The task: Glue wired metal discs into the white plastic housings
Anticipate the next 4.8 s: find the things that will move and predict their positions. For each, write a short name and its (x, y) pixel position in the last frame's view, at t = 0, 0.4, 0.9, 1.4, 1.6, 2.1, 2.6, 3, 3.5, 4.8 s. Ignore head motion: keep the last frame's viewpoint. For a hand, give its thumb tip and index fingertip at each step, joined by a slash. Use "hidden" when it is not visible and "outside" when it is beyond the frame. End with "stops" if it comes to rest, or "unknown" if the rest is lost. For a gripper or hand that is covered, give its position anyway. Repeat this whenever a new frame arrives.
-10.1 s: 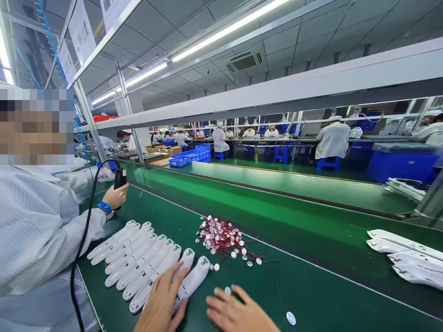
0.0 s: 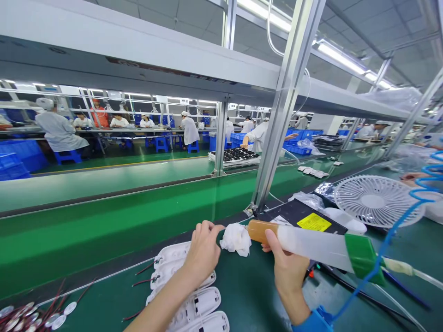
large glue syringe with green cap: (311, 244) (260, 224) (207, 217) (204, 219) (204, 219) (203, 220) (202, 221) (205, 218) (204, 221) (212, 245)
left hand: (208, 245)/(223, 229) (169, 251)/(172, 243) (168, 258)/(169, 246) (168, 259)/(169, 249) (168, 260)/(169, 249) (168, 259)/(170, 249) (168, 259)/(170, 248) (168, 259)/(170, 248) (168, 259)/(170, 248) (167, 275)/(166, 266)
right hand: (266, 228)/(270, 234) (235, 226)/(236, 226) (191, 225)/(197, 230) (186, 232)/(192, 234) (186, 231)/(192, 234) (186, 231)/(192, 233) (186, 232)/(192, 234) (189, 230)/(196, 232) (187, 233)/(192, 235) (191, 252)/(196, 250)

